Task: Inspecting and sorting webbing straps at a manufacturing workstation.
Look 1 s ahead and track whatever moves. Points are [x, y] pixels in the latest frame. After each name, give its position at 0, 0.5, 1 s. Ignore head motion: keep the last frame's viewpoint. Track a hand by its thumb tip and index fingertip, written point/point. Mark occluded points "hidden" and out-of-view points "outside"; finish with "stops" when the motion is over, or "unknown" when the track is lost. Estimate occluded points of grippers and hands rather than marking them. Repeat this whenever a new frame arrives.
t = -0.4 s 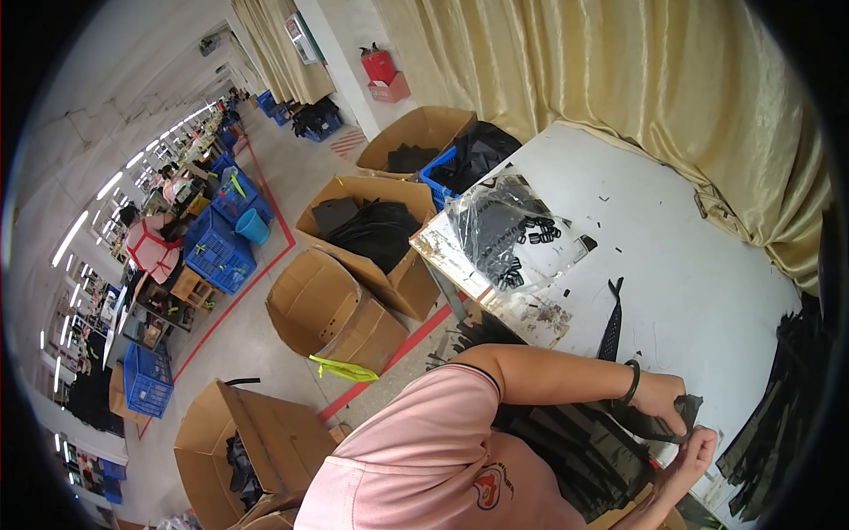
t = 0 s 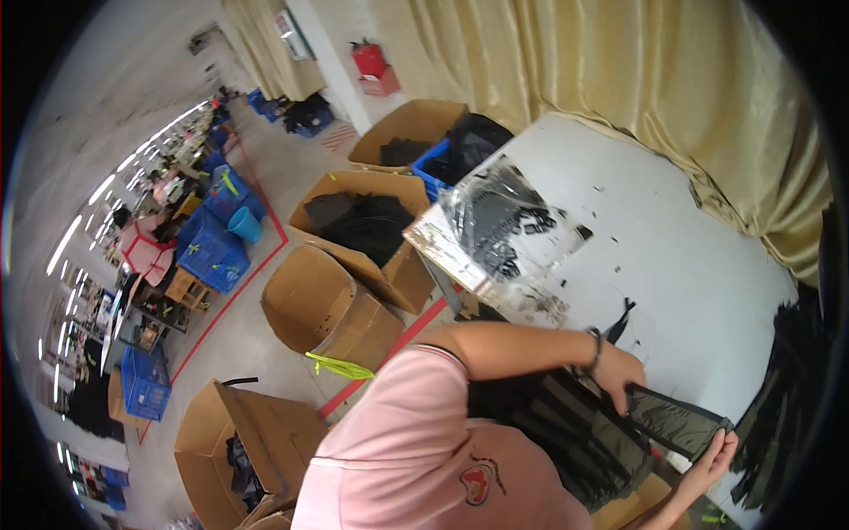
olive and black webbing strap: [667, 420] [642, 432] [617, 441]
left hand: [619, 418]/[631, 404] [557, 402]/[563, 387] [511, 421]/[519, 434]
right hand: [720, 436]/[718, 433] [626, 411]/[657, 380] [544, 430]/[571, 396]

